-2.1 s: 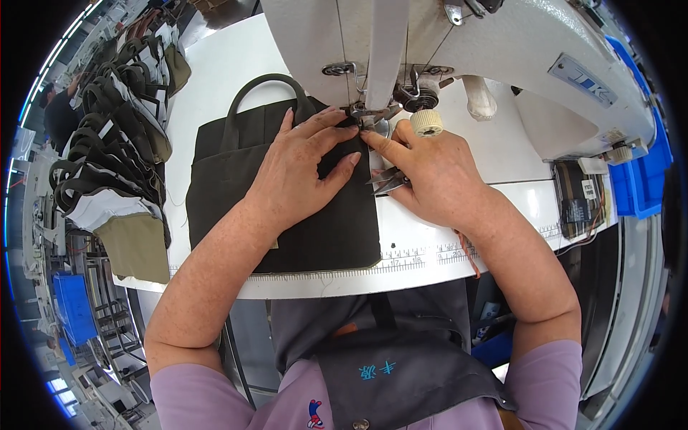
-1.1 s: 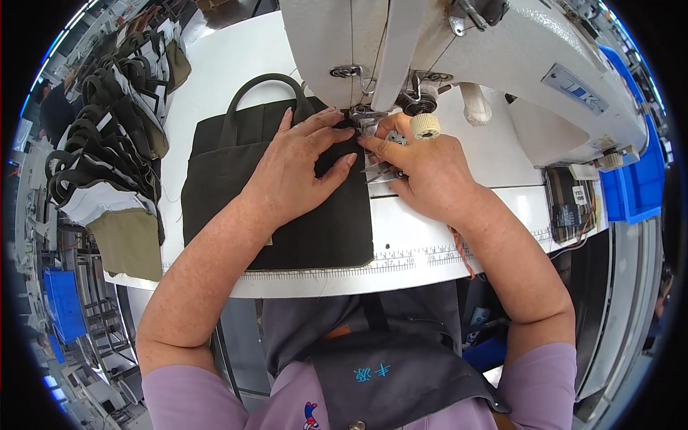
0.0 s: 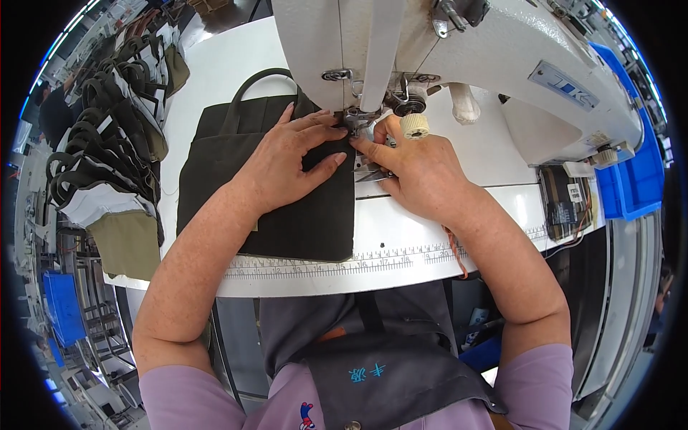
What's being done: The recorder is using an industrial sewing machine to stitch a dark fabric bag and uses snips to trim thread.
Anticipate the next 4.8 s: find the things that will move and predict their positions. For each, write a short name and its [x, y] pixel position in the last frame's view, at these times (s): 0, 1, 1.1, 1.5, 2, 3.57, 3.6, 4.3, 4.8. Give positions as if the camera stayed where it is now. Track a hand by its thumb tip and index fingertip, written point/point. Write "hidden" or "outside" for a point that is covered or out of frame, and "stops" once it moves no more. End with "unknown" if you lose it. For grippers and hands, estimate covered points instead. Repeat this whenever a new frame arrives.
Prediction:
dark olive fabric bag: [265, 178] [265, 178] [266, 179] [267, 178] [271, 177] [281, 180] [281, 180] [274, 177] [274, 178]
black thread snips on orange cord: [378, 173] hidden hidden hidden [381, 144] hidden hidden hidden hidden
left hand: [338, 156]/[338, 132] [339, 157]/[341, 133] [337, 157]/[342, 133] [335, 155]/[342, 131] [331, 134]/[308, 125] [310, 171]/[307, 166] [311, 172]/[308, 166] [317, 172]/[317, 169] [322, 177]/[337, 159]
right hand: [381, 176]/[358, 144] [417, 88]/[405, 103] [417, 87]/[404, 102] [394, 124]/[393, 127] [383, 151]/[391, 137] [367, 168]/[374, 164] [367, 170]/[374, 166] [372, 174]/[376, 166] [370, 176]/[372, 163]

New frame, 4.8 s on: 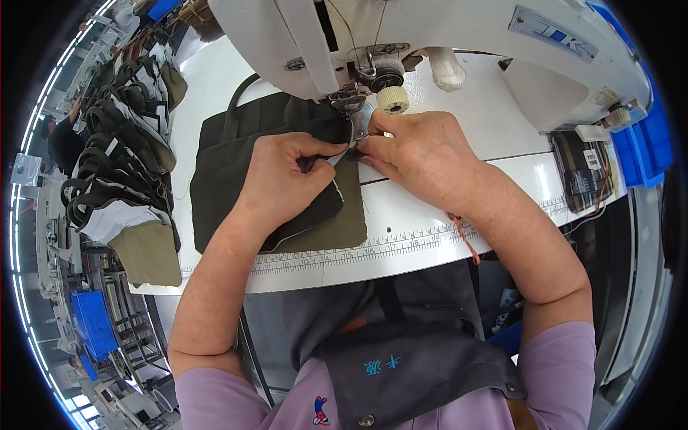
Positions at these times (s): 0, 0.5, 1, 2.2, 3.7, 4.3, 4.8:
dark olive fabric bag: [276, 174] [278, 172] [280, 176] [274, 177] [275, 158] stops
black thread snips on orange cord: hidden hidden hidden [389, 179] [393, 149] [392, 157] [394, 160]
left hand: [323, 168]/[337, 148] [334, 179]/[344, 159] [328, 178]/[342, 153] [342, 206]/[344, 156] [341, 171]/[340, 129] [346, 179]/[342, 128] [345, 173]/[340, 125]
right hand: [372, 161]/[372, 148] [371, 161]/[377, 151] [371, 163]/[381, 156] [387, 179]/[366, 154] [399, 153]/[378, 122] [393, 157]/[373, 135] [392, 162]/[371, 140]

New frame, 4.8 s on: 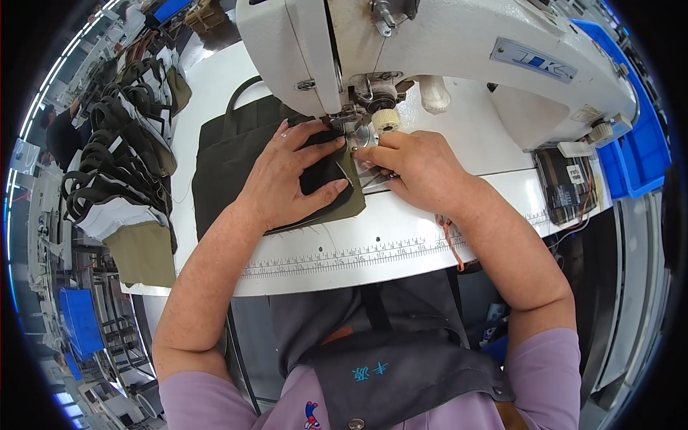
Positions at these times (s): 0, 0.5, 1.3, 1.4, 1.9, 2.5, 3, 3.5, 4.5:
black thread snips on orange cord: [385, 175] [382, 192] [388, 210] [388, 209] [388, 210] [394, 202] [386, 199] [388, 194] [382, 213]
left hand: [339, 186]/[336, 141] [331, 202]/[337, 176] [330, 187]/[323, 179] [328, 183]/[323, 178] [338, 208]/[343, 188] [343, 202]/[342, 195] [339, 199]/[341, 191] [338, 208]/[340, 198] [337, 211]/[341, 210]
right hand: [384, 177]/[364, 156] [382, 186]/[362, 173] [383, 209]/[370, 201] [383, 209]/[370, 201] [388, 210]/[371, 201] [383, 206]/[369, 193] [374, 197]/[362, 187] [374, 192]/[360, 186] [373, 199]/[362, 194]

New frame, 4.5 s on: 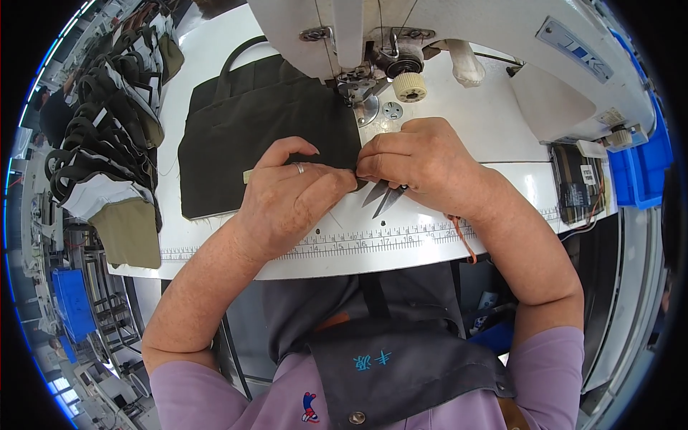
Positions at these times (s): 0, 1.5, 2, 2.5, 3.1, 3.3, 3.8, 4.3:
dark olive fabric bag: [268, 134] [264, 133] [266, 132] [259, 106] [244, 115] [255, 179] [252, 184] [268, 195]
black thread snips on orange cord: [388, 193] [385, 200] [403, 194] [395, 152] [394, 146] [399, 132] [388, 145] [386, 142]
left hand: [338, 189]/[343, 188] [323, 188]/[342, 174] [308, 196]/[350, 182] [311, 144]/[348, 131] [312, 130]/[344, 106] [330, 149]/[343, 110] [329, 151]/[346, 115] [348, 144]/[343, 106]
right hand: [379, 178]/[368, 171] [377, 183]/[367, 174] [383, 193]/[373, 182] [398, 157]/[367, 133] [394, 151]/[367, 116] [401, 139]/[369, 108] [384, 148]/[363, 113] [390, 147]/[366, 115]

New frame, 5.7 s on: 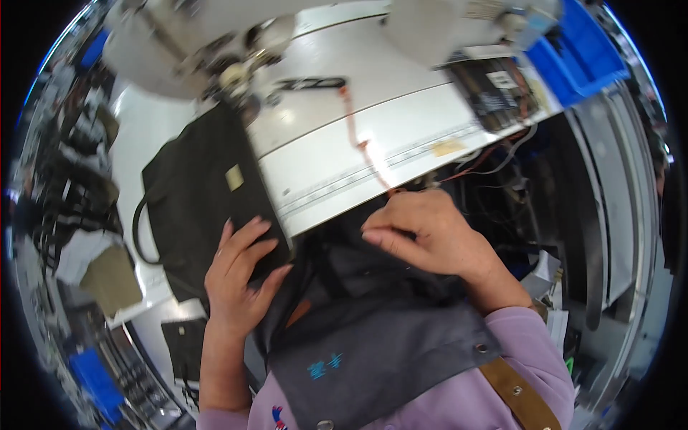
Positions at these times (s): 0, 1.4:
left hand: [283, 270]/[268, 249] [264, 253]/[260, 236]
right hand: [375, 233]/[378, 223] [488, 108]/[501, 96]

